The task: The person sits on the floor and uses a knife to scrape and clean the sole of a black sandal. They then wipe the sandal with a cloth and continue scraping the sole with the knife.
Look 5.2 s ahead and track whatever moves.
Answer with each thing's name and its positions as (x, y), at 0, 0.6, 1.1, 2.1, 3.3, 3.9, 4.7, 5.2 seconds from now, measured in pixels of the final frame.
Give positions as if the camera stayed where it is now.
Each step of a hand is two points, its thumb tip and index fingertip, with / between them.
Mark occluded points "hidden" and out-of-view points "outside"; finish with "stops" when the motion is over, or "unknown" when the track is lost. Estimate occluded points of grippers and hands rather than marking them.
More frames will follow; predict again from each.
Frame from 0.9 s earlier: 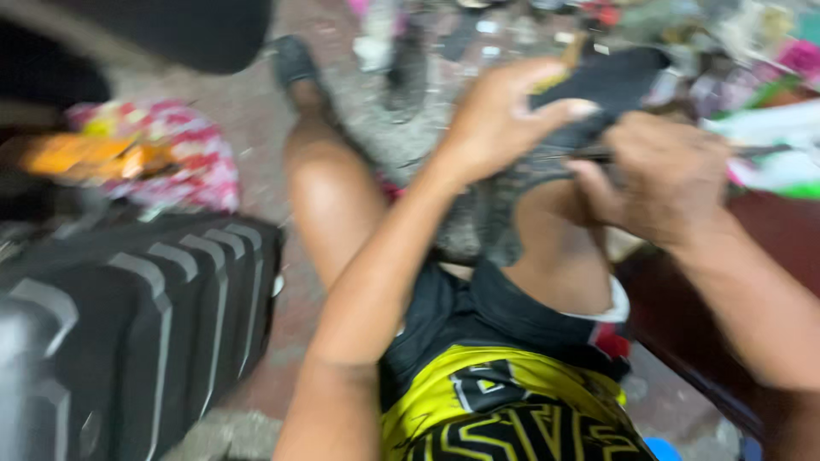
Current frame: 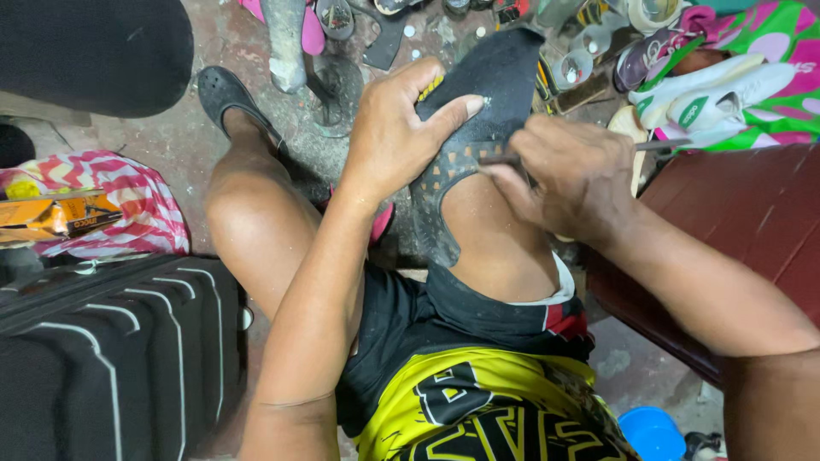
black sandal: (484, 109) (485, 117) (486, 113) (490, 124) (481, 125) (482, 132) (470, 132) (451, 120)
metal knife: (579, 151) (572, 151) (577, 131) (585, 155) (587, 155) (578, 166) (581, 162) (585, 159)
left hand: (477, 107)/(437, 99) (482, 109)/(440, 100) (481, 111)/(442, 96) (480, 120)/(442, 105) (472, 128)/(429, 113) (471, 132)/(430, 118) (454, 128)/(427, 113) (434, 125)/(412, 120)
right hand: (484, 171)/(523, 158) (483, 180)/(527, 162) (503, 168)/(527, 148) (505, 181)/(539, 161) (504, 181)/(537, 159) (504, 190)/(536, 171) (508, 183)/(541, 165) (504, 177)/(532, 167)

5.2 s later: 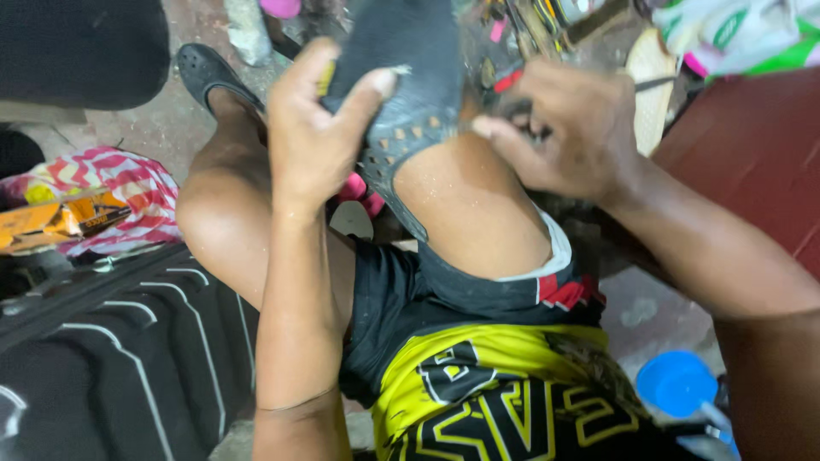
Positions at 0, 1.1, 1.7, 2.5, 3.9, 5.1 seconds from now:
black sandal: (407, 74) (392, 84) (386, 75) (405, 45) (405, 75) (409, 88)
metal knife: (570, 102) (552, 96) (542, 102) (527, 52) (550, 103) (560, 83)
left hand: (387, 83)/(362, 79) (399, 88)/(355, 107) (393, 84)/(357, 89) (426, 39)/outside (425, 43)/(386, 4) (436, 52)/(396, 15)
right hand: (478, 134)/(509, 120) (463, 113)/(502, 102) (461, 118)/(493, 103) (476, 74)/(515, 66) (466, 125)/(502, 115) (474, 103)/(511, 95)

